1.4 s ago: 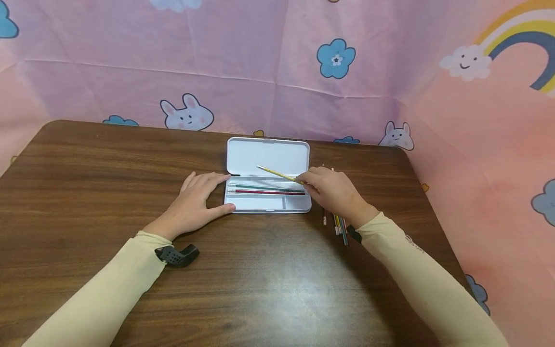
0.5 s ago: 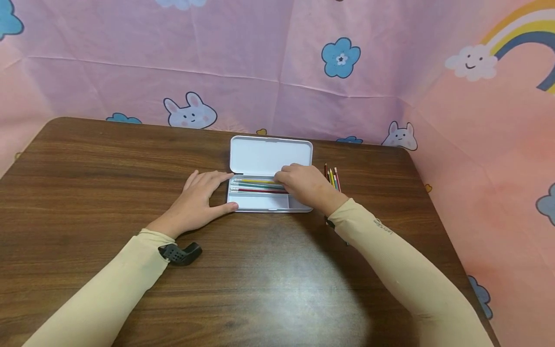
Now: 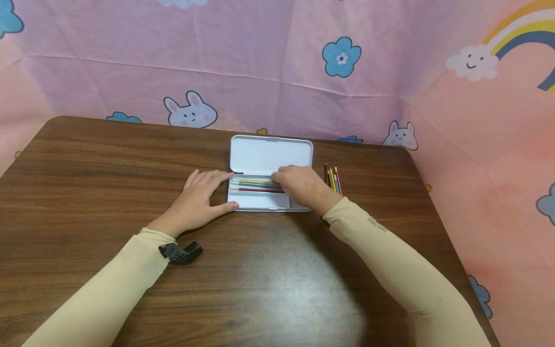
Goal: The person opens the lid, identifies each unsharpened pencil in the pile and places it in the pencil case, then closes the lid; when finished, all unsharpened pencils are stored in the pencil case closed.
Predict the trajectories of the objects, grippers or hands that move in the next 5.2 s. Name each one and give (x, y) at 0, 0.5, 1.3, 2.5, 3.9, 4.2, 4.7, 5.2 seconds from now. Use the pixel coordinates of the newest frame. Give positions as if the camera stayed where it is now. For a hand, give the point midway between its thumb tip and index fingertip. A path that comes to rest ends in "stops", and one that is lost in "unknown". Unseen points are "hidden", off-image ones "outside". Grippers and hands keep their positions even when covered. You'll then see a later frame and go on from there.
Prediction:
red unsharpened pencil: (340, 191) (340, 191) (340, 191) (346, 198) (359, 188) (359, 185) (351, 178) (333, 172)
right hand: (270, 183) (268, 185) (327, 173) (338, 200) (358, 198) (358, 195) (350, 187) (332, 180)

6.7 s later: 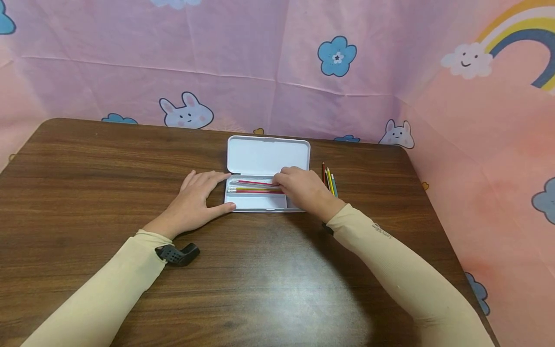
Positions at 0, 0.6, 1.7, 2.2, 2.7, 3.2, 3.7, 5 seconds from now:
teal unsharpened pencil: (336, 190) (336, 190) (336, 190) (336, 190) (336, 190) (347, 212) (348, 209) (359, 197)
right hand: (268, 185) (266, 184) (308, 173) (338, 194) (332, 202) (331, 203) (334, 204) (355, 201)

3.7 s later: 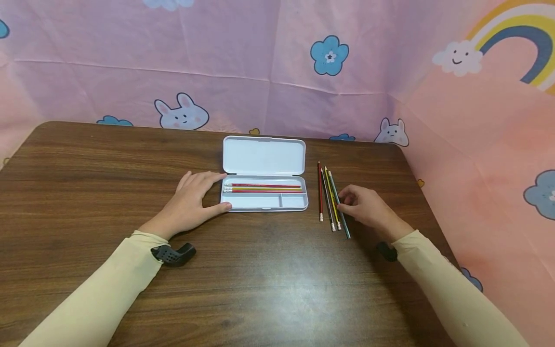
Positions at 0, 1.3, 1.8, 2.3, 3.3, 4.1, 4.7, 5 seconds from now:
teal unsharpened pencil: (339, 204) (353, 193) (339, 174) (285, 173) (261, 181) stops
right hand: (330, 202) (351, 199) (336, 182) (290, 180) (261, 182) (275, 169) (296, 177) (294, 178)

